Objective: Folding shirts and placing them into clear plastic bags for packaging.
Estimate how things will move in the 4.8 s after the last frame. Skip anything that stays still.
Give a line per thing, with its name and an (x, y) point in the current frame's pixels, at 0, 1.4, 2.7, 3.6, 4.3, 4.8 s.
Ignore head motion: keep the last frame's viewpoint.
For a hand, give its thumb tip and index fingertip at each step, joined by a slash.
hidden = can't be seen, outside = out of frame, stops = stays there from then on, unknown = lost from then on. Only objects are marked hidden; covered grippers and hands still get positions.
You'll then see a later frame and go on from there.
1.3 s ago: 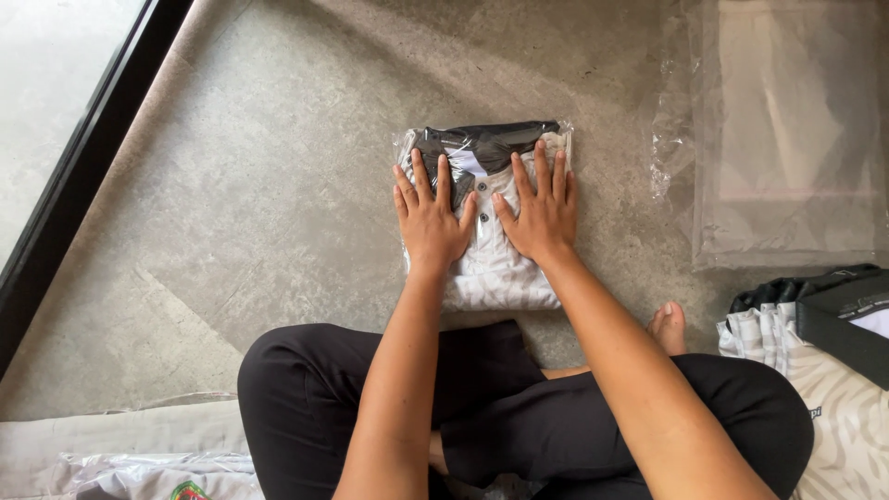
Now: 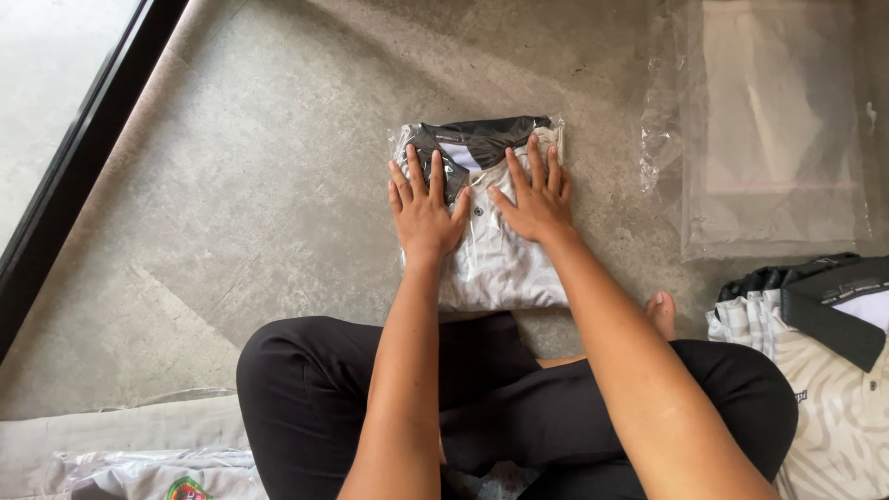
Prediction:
bagged polo shirt with black collar: (482, 218) (489, 219) (491, 222) (498, 229) stops
left hand: (472, 192)/(436, 154) (405, 177)/(368, 168) (423, 165)/(406, 164) (421, 160)/(420, 170) (433, 174)/(430, 179) (442, 181)/(431, 200)
right hand: (491, 188)/(509, 151) (561, 160)/(579, 150) (545, 153)/(553, 153) (549, 161)/(558, 149) (547, 176)/(560, 155) (546, 175)/(556, 166)

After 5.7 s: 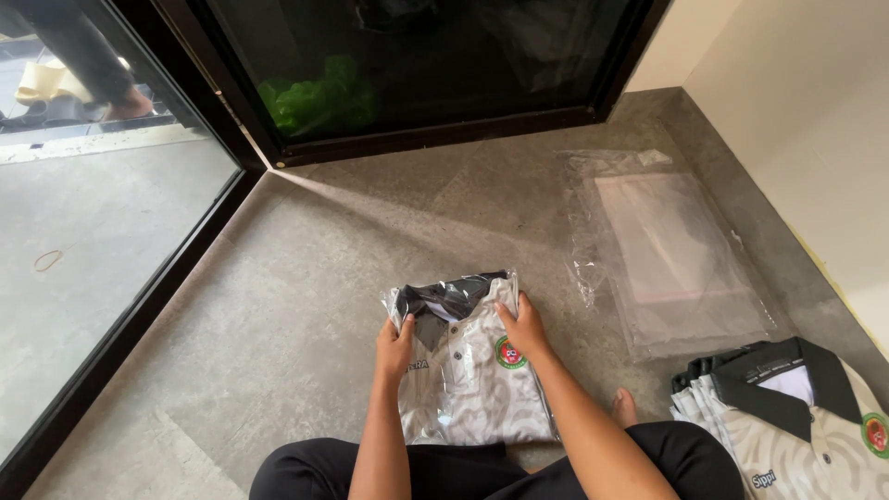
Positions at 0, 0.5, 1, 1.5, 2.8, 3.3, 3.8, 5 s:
bagged polo shirt with black collar: (465, 362) (457, 357) (246, 397) outside outside outside outside outside
left hand: (409, 318)/(404, 312) (406, 319)/(402, 311) (207, 384)/(204, 381) outside outside outside outside outside
right hand: (495, 304)/(505, 302) (492, 293)/(500, 293) (305, 309)/(318, 303) outside outside outside outside outside

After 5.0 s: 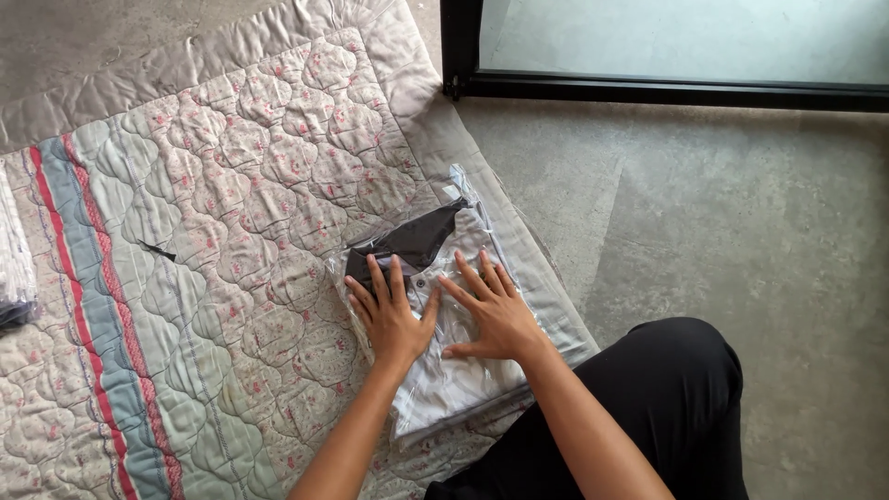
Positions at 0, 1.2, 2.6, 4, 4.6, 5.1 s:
bagged polo shirt with black collar: (439, 314) (444, 312) outside hidden hidden hidden
left hand: (438, 294)/(394, 257) (476, 398)/(441, 325) outside outside outside outside
right hand: (444, 355)/(439, 277) (447, 356)/(446, 278) outside outside outside outside

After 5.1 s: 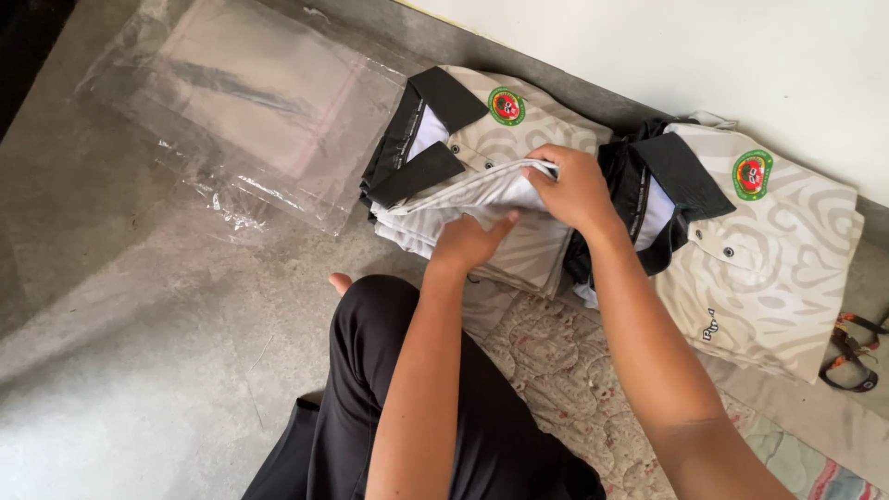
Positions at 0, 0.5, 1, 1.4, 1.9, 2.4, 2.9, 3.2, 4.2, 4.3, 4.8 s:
folded polo shirt labeled Sippi: (493, 156) (486, 165) (489, 178) (482, 178) (491, 194) (506, 170) (505, 168) (495, 169) (156, 457) (152, 472) (117, 471)
left hand: (524, 215)/(473, 228) (498, 234)/(449, 223) (489, 231)/(455, 220) (423, 161)/(395, 175) (400, 187)/(395, 179) (465, 210)/(480, 145) (470, 222)/(487, 146) (445, 204)/(439, 136) (146, 498)/(138, 496) outside outside
right hand: (529, 174)/(525, 162) (436, 209)/(434, 167) (404, 193)/(398, 176) (433, 160)/(424, 147) (448, 97)/(452, 73) (458, 101)/(458, 66) (475, 87)/(456, 78) (485, 78)/(453, 40) (93, 416)/(80, 390) (79, 435)/(70, 407) (109, 345)/(103, 300)

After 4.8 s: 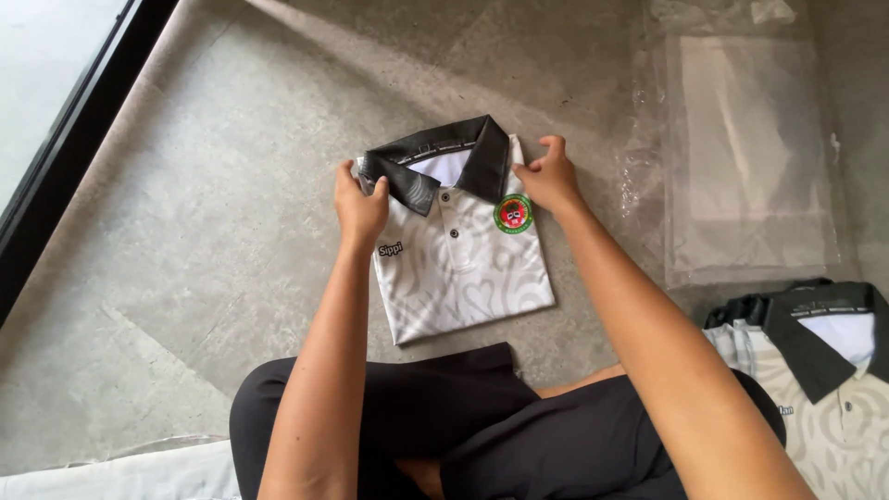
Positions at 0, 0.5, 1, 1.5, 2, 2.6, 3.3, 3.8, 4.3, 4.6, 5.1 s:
folded polo shirt labeled Sippi: (456, 236) (456, 228) (452, 234) (452, 230) (459, 240) (459, 244) (467, 229) (467, 243) (464, 259) (462, 252) (470, 270)
left hand: (385, 178)/(352, 159) (413, 198)/(393, 156) (417, 194)/(399, 176) (427, 194)/(395, 161) (447, 275)/(434, 225) (446, 310)/(435, 273) (404, 278)/(395, 279) (396, 293)/(385, 285) (471, 324)/(438, 260) (466, 325)/(440, 261) (462, 280)/(445, 255)
right hand: (516, 170)/(543, 147) (516, 187)/(536, 157) (445, 205)/(451, 165) (441, 209)/(454, 169) (454, 207)/(464, 173) (504, 315)/(504, 271) (532, 269)/(546, 271) (549, 300)/(555, 306) (483, 319)/(487, 265) (479, 307)/(480, 262) (526, 260)/(520, 236)

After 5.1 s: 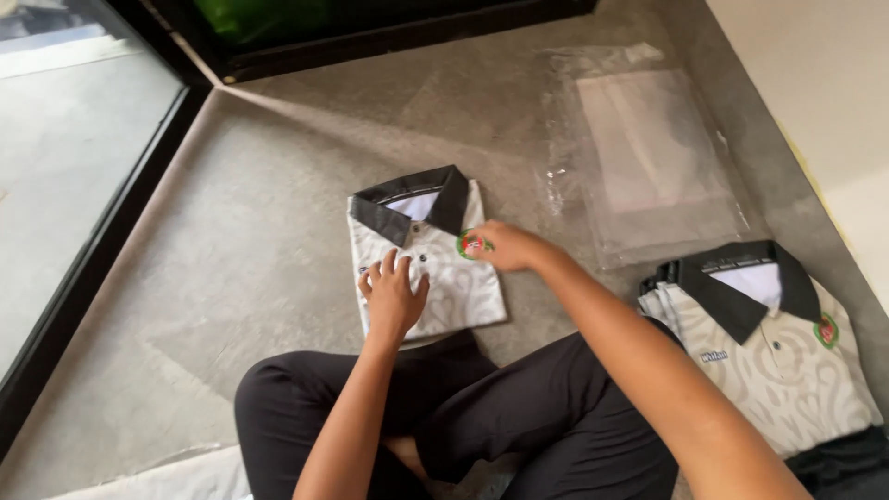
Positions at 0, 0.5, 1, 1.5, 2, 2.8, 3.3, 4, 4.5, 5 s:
clear plastic bag: hidden (635, 183) (635, 183) (646, 179) (637, 185) (485, 205) (425, 246) (422, 234) stops
left hand: (425, 279)/(409, 260) (605, 223)/(599, 221) (581, 218)/(567, 222) (597, 183)/(593, 192) (561, 181)/(561, 182) (429, 214)/(427, 216) (365, 279)/(338, 260) (394, 311)/(379, 291) (406, 310)/(398, 289) (406, 307)/(398, 288)
right hand: (474, 255)/(470, 240) (652, 202)/(672, 210) (669, 210)/(683, 228) (679, 208)/(689, 225) (682, 212)/(691, 231) (579, 204)/(579, 213) (503, 246)/(508, 244) (470, 281)/(472, 267) (464, 285)/(467, 273) (462, 287)/(466, 276)

